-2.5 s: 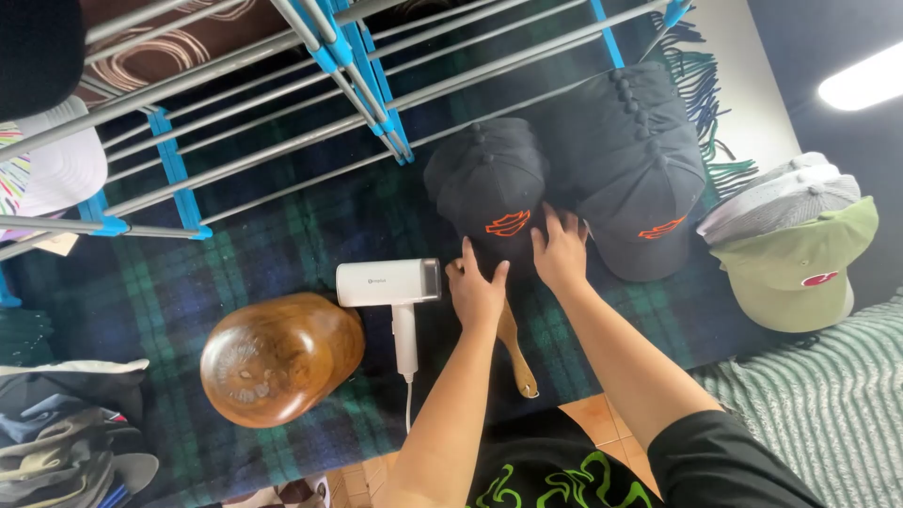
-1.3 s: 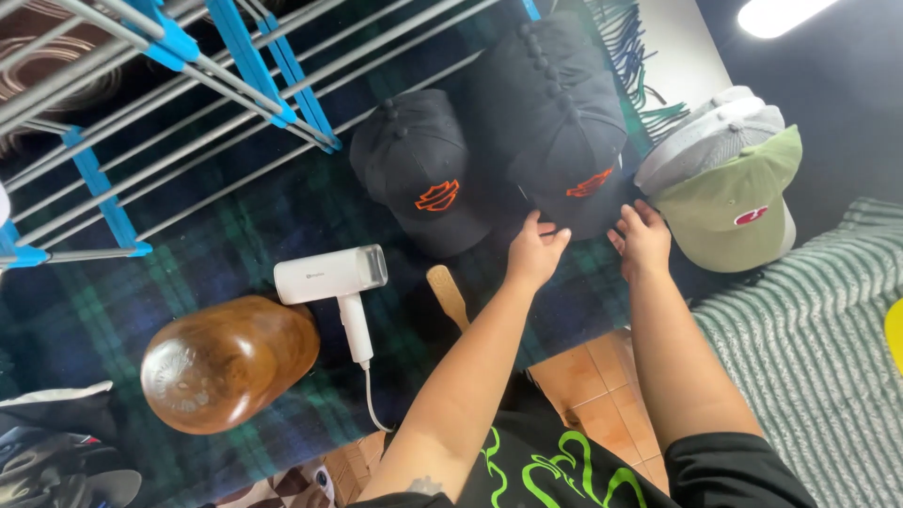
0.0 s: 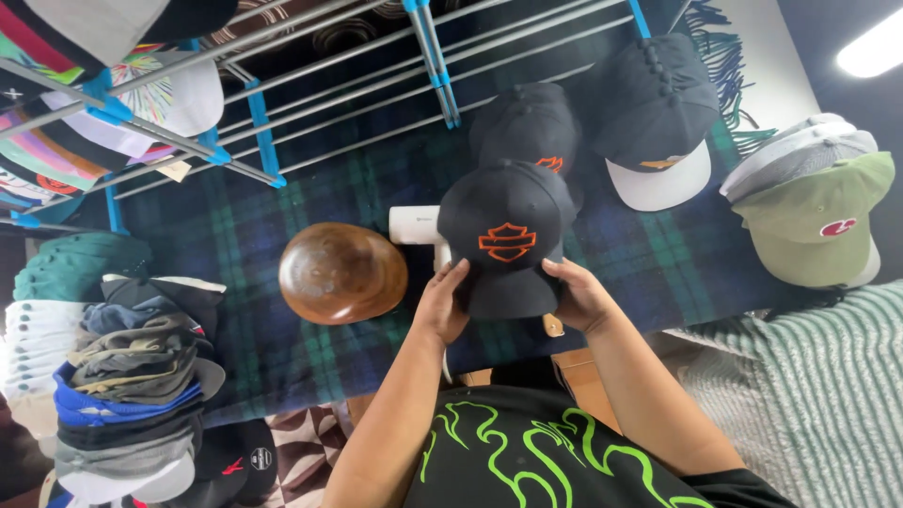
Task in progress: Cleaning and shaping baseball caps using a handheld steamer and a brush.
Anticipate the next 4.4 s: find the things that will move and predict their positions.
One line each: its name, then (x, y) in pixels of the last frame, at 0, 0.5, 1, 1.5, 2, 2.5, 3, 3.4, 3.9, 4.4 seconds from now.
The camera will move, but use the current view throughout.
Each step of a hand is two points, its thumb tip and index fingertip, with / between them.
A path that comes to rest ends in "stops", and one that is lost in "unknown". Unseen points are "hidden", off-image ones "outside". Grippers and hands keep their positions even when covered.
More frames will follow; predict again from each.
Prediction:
black baseball cap with orange logo: (504, 233) (372, 310) (314, 418) (339, 382) (432, 319) (445, 273) (336, 267) (330, 266) (336, 278) (336, 286)
left hand: (469, 258)/(472, 262) (344, 368)/(338, 353) (320, 435)/(302, 434) (307, 401)/(307, 411) (327, 377)/(341, 344) (347, 305)/(352, 285) (245, 272)/(251, 259) (257, 242)/(260, 230) (278, 231)/(299, 233) (263, 247)/(286, 238)
right hand: (543, 260)/(534, 252) (421, 335)/(429, 311) (336, 411)/(336, 366) (388, 365)/(389, 342) (490, 310)/(486, 294) (533, 271)/(527, 253) (412, 275)/(416, 267) (370, 306)/(416, 264) (368, 333)/(391, 308) (378, 351)/(401, 324)

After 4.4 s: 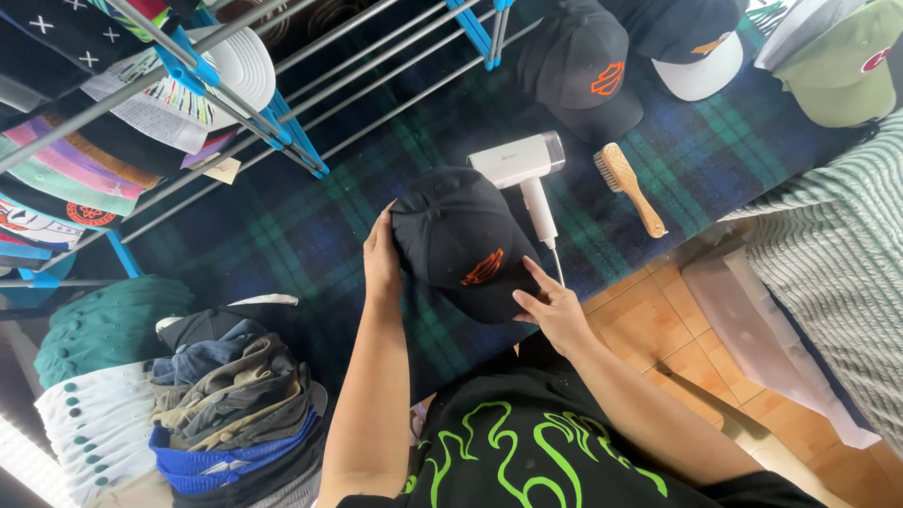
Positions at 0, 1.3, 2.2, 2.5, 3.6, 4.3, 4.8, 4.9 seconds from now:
black baseball cap with orange logo: (460, 240) (464, 249) (457, 240) (452, 237) (457, 246) (467, 258) (462, 243) (461, 243)
left hand: (387, 211)/(399, 201) (460, 195)/(455, 173) (391, 196)/(387, 183) (407, 215)/(391, 202) (414, 216)/(406, 195) (439, 207)/(430, 186) (507, 289)/(437, 296) (501, 293)/(439, 300)
right hand: (520, 295)/(530, 263) (473, 198)/(471, 174) (472, 192)/(476, 170) (475, 196)/(468, 174) (478, 200)/(475, 178) (459, 204)/(447, 179) (638, 205)/(639, 171) (632, 197)/(635, 162)

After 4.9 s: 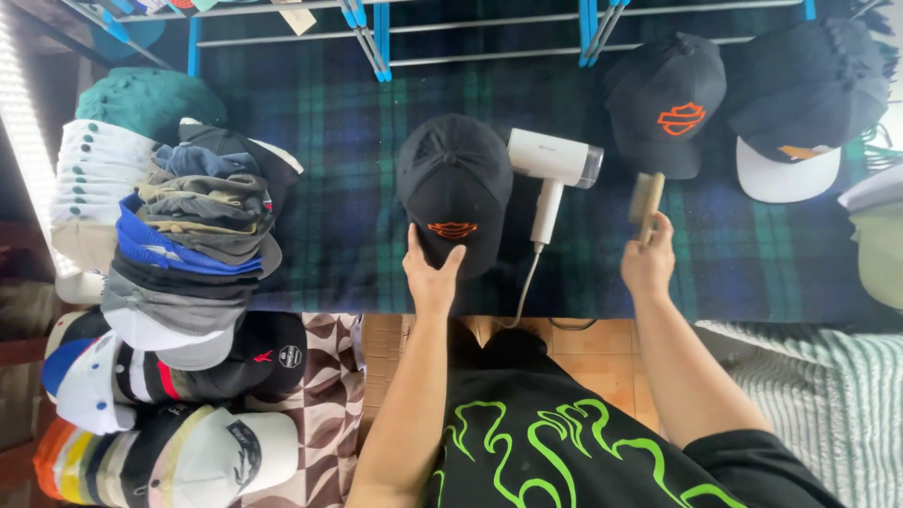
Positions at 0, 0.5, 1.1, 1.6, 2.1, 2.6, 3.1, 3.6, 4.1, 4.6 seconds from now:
black baseball cap with orange logo: (454, 188) (457, 195) (457, 188) (456, 188) (455, 196) (460, 200) (466, 196) (466, 197) (466, 205) (468, 196)
wooden brush: (646, 214) (481, 192) (555, 165) (538, 188) (468, 176) (419, 166) (531, 105) (482, 95) (418, 149) (417, 99)
left hand: (462, 249)/(410, 226) (475, 257)/(425, 241) (461, 260)/(414, 235) (448, 247)/(411, 229) (432, 254)/(416, 235) (430, 254)/(424, 238) (419, 238)/(426, 238) (418, 234)/(427, 234) (418, 246)/(430, 245) (426, 253)/(431, 252)
right hand: (637, 244)/(658, 213) (499, 226)/(491, 201) (567, 202)/(559, 180) (538, 232)/(552, 203) (502, 209)/(492, 187) (468, 193)/(450, 177) (563, 127)/(556, 125) (528, 112)/(510, 92) (464, 138)/(444, 142) (458, 93)/(464, 95)

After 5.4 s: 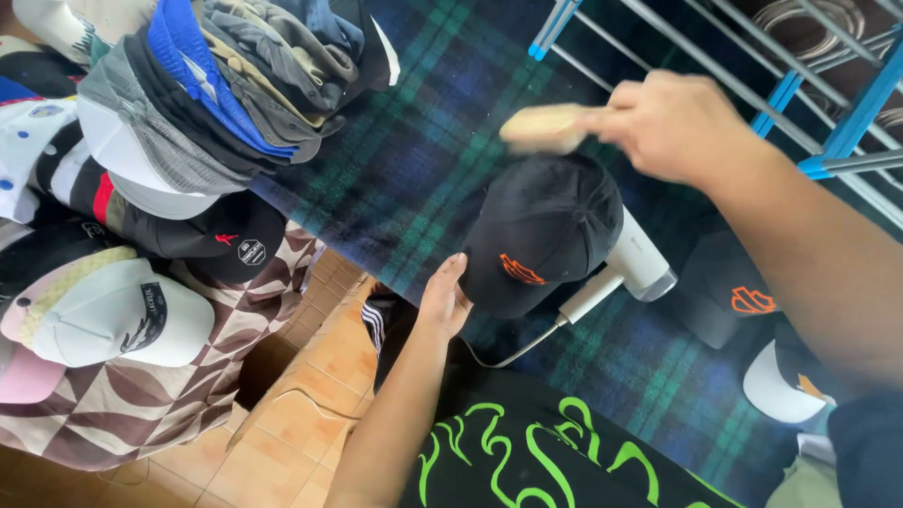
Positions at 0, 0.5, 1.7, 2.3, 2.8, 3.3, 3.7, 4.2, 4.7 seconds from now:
black baseball cap with orange logo: (540, 230) (544, 228) (543, 230) (540, 230) (545, 228) (543, 237) (544, 216) (563, 216) (551, 223)
wooden brush: (557, 127) (504, 145) (639, 166) (675, 183) (643, 204) (567, 206) (496, 232) (461, 196) (480, 270)
left hand: (465, 255)/(474, 253) (465, 260)/(474, 260) (460, 260)/(465, 258) (473, 253)/(485, 256) (477, 260)/(481, 257) (475, 258)/(477, 253) (466, 268)/(464, 262) (448, 261)/(460, 276) (428, 252)/(463, 269)
right hand: (614, 136)/(577, 122) (549, 137)/(532, 141) (678, 177)/(657, 166) (688, 219)/(693, 209) (670, 245)/(665, 221) (624, 260)/(596, 228) (554, 284)/(512, 242) (470, 210)/(479, 214) (504, 309)/(497, 295)

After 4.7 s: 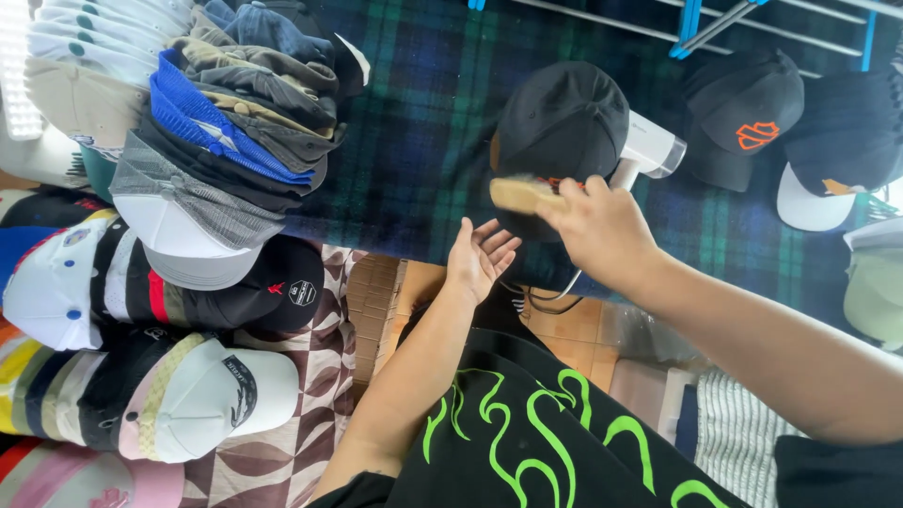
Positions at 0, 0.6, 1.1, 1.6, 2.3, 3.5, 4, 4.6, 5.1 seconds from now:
black baseball cap with orange logo: (559, 141) (556, 139) (554, 141) (549, 142) (546, 142) (552, 139) (549, 143) stops
wooden brush: (528, 198) (503, 204) (562, 213) (556, 249) (620, 207) (545, 209) (642, 140) (626, 149) (603, 191)
left hand: (463, 218)/(498, 221) (448, 222)/(496, 221) (449, 223)/(494, 222) (457, 216)/(495, 224) (504, 220)/(497, 221) (486, 219)/(500, 227) (496, 218)/(500, 221) (505, 213)/(487, 213) (505, 212)/(498, 207)
right hand: (565, 219)/(552, 211) (539, 235)/(517, 222) (595, 249)/(586, 239) (585, 286)/(575, 266) (604, 252)/(624, 228) (569, 246)/(566, 219) (652, 197)/(662, 164) (625, 214)/(629, 203) (593, 233)/(602, 216)

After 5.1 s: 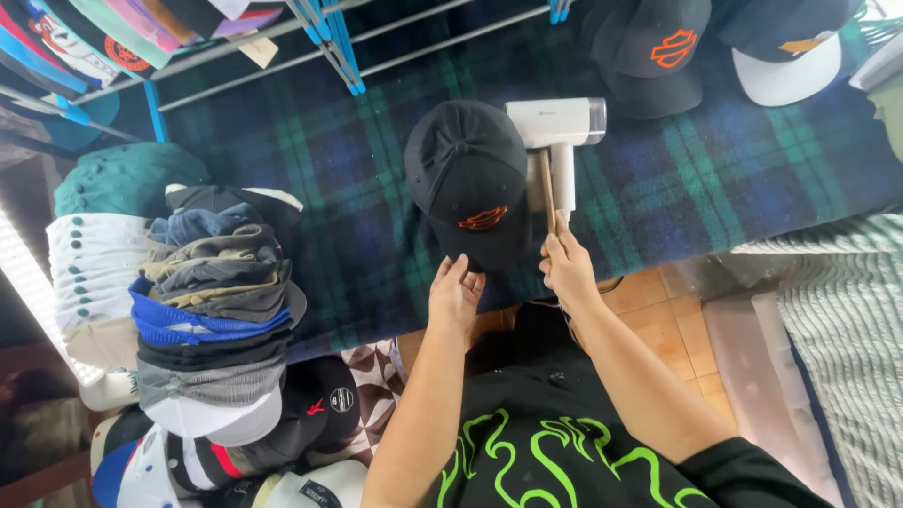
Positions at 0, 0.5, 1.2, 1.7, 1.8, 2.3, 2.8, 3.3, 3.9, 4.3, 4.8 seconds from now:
wooden brush: (543, 193) (501, 154) (464, 129) (533, 118) (544, 187) (550, 198) (555, 228) (544, 201) (448, 246) (465, 275) (552, 183)
left hand: (464, 256)/(458, 253) (458, 260)/(452, 254) (460, 262)/(454, 255) (455, 262)/(450, 255) (457, 262)/(450, 256) (458, 259)/(456, 262) (450, 264)/(458, 269) (467, 265)/(475, 270) (450, 274)/(477, 278) (414, 288)/(458, 265) (427, 266)/(450, 260)
right hand: (553, 237)/(556, 215) (534, 211)/(532, 177) (517, 170)/(510, 159) (561, 162)/(555, 137) (567, 211)/(562, 194) (560, 247)/(566, 219) (563, 283)/(573, 251) (542, 253)/(554, 220) (487, 283)/(468, 259) (506, 296)/(487, 283) (573, 237)/(578, 200)

